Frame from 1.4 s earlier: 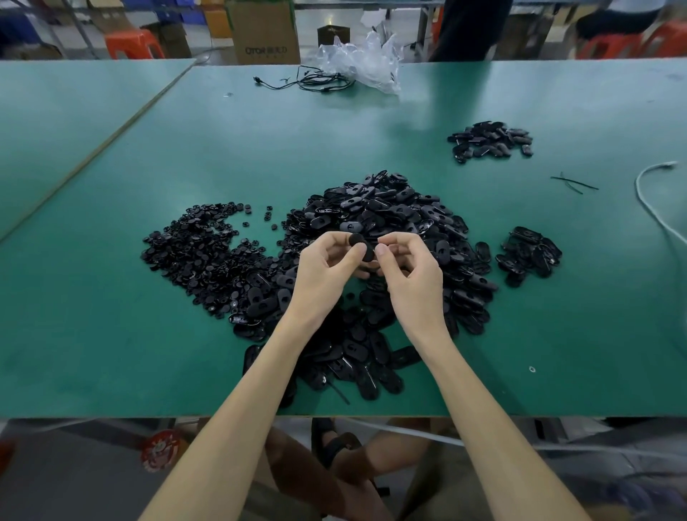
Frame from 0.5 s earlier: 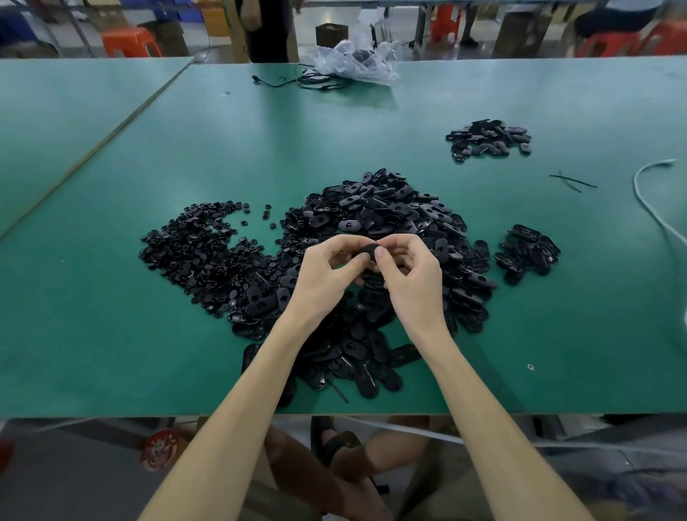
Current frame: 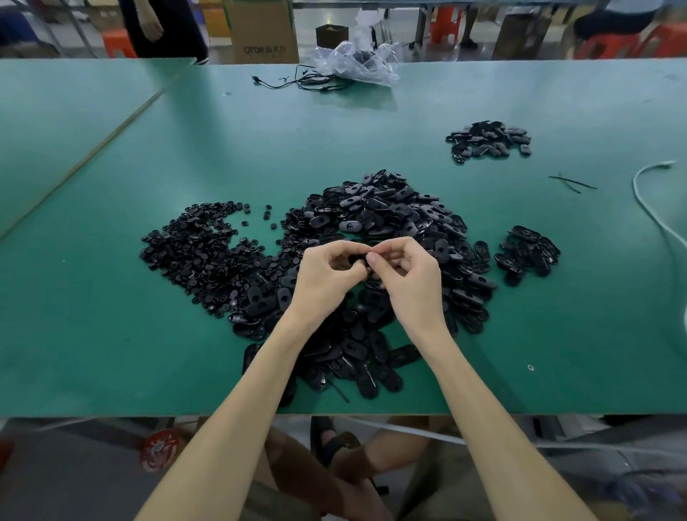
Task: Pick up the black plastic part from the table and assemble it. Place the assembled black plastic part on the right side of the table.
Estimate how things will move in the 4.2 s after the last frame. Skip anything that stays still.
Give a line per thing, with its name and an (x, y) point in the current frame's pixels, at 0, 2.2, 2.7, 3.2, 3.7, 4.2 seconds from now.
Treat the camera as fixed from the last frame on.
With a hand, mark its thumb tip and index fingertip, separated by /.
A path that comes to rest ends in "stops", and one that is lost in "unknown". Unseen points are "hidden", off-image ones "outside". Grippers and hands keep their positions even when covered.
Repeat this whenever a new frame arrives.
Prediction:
black oval plastic part: (362, 260) hidden (491, 239) stops
left hand: (361, 265)/(371, 252) (487, 239)/(500, 230) (323, 218)/(340, 213) (331, 276)/(320, 265) (352, 262)/(347, 262) (249, 245)/(235, 244)

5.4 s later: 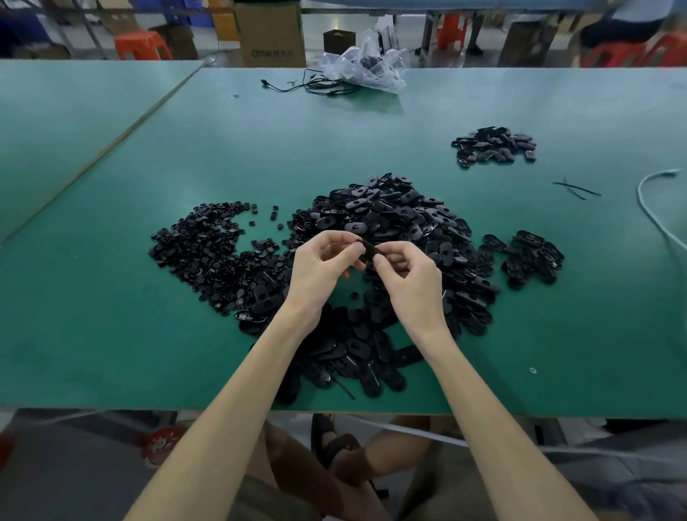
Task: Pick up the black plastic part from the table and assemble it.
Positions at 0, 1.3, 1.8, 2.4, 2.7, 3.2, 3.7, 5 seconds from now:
left hand: (359, 249)/(356, 245) (360, 257)/(358, 254) (362, 254)/(353, 245) (362, 253)/(364, 250) (370, 261)/(374, 259) (363, 259)/(374, 259) (363, 261)/(371, 265) (365, 261)/(371, 268)

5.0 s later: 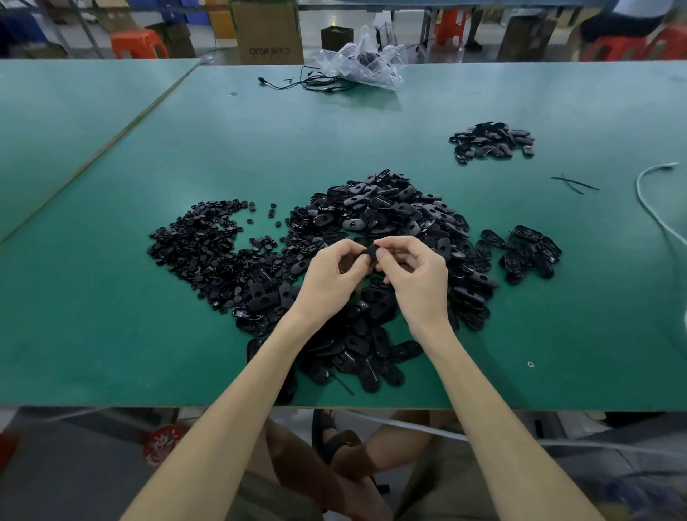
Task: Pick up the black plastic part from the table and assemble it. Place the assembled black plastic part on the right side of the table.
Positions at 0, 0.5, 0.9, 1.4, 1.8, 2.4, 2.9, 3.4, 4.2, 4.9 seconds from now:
black oval plastic part: (371, 255) (394, 221) (509, 233) (502, 237) stops
left hand: (363, 257)/(370, 263) (389, 226)/(390, 228) (495, 238)/(487, 242) (487, 206)/(498, 208) (298, 215)/(297, 214) (279, 237)/(275, 234) (287, 239)/(286, 240) (356, 246)/(357, 245) (350, 245)/(347, 250) (352, 243)/(347, 243)

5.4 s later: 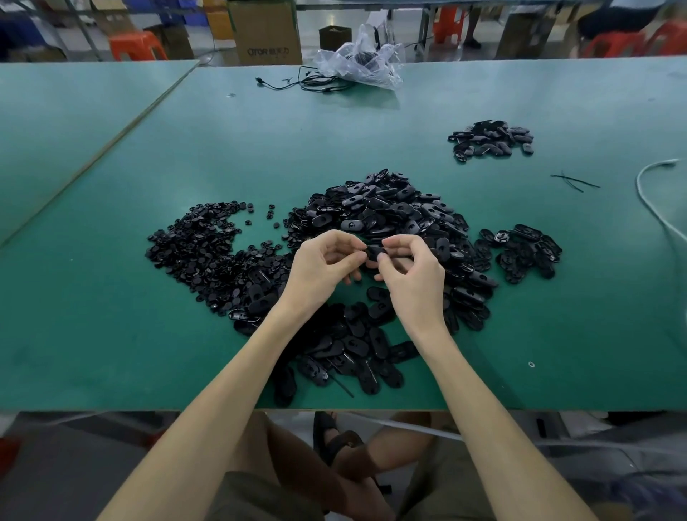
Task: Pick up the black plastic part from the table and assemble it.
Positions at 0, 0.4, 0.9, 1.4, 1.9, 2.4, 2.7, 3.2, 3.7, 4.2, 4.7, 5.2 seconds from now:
black oval plastic part: (375, 252) (371, 249) (367, 250) (370, 249) (375, 244) (368, 249) (367, 249) (362, 245) (355, 248) (364, 248) stops
left hand: (362, 257)/(361, 251) (361, 255)/(359, 253) (360, 256)/(356, 252) (358, 252)/(356, 251) (352, 246)/(351, 245) (359, 255)/(355, 252) (359, 254)/(356, 251) (360, 251)/(353, 237) (352, 253)/(348, 247) (355, 253)/(367, 234) (361, 257)/(369, 242) (357, 259)/(369, 245)
right hand: (384, 255)/(386, 245) (375, 255)/(380, 246) (371, 259)/(372, 251) (379, 255)/(382, 246) (386, 247)/(389, 243) (375, 254)/(377, 248) (371, 257)/(374, 250) (371, 256)/(374, 247) (367, 259)/(368, 252) (375, 249)/(376, 241) (376, 253)/(376, 248) (370, 257)/(375, 250)

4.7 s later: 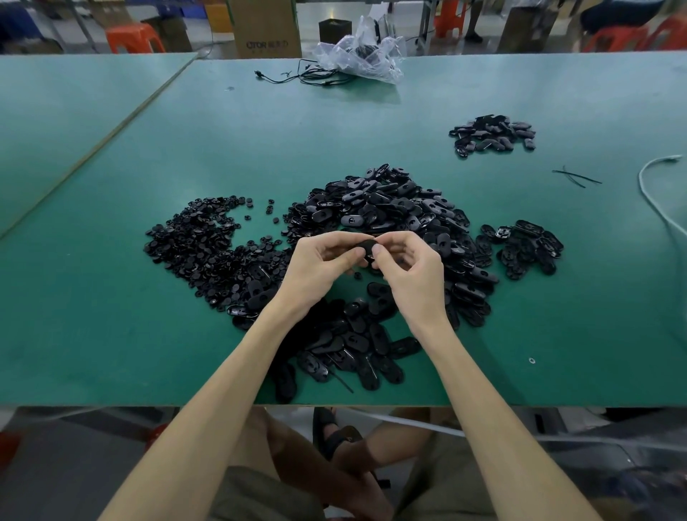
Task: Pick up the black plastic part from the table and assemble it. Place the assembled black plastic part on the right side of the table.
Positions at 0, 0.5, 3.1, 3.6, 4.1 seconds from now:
left hand: (362, 253)/(370, 238) (357, 255)/(370, 240) (508, 221)/(506, 232) (454, 257)/(461, 245) (428, 218)/(423, 212)

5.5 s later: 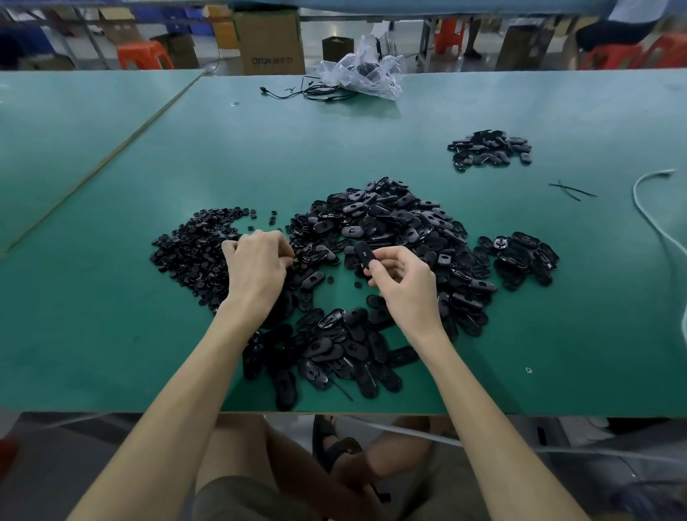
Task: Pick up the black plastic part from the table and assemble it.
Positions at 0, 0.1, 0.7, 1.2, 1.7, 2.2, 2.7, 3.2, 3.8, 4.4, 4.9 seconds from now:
black oval plastic part: (365, 256) (364, 256) (364, 255) (367, 253) (362, 259) (361, 257) (355, 260) (358, 256) (363, 258) (360, 265) (353, 269)
left hand: (289, 256)/(289, 254) (285, 253)/(290, 252) (351, 254)/(349, 247) (353, 258)/(349, 249) (353, 257)/(353, 252) (358, 266)/(352, 261) (361, 270)/(355, 261) (359, 264)/(355, 252) (358, 264)/(365, 248) (360, 268)/(364, 253) (353, 272)/(366, 261)
right hand: (375, 264)/(371, 259) (374, 265)/(371, 259) (375, 263)/(373, 257) (375, 262)/(374, 254) (371, 265)/(371, 259) (368, 268)/(368, 263) (370, 266)/(365, 261) (358, 274)/(367, 267) (375, 255)/(375, 249) (368, 262)/(370, 258) (364, 269)/(365, 266)

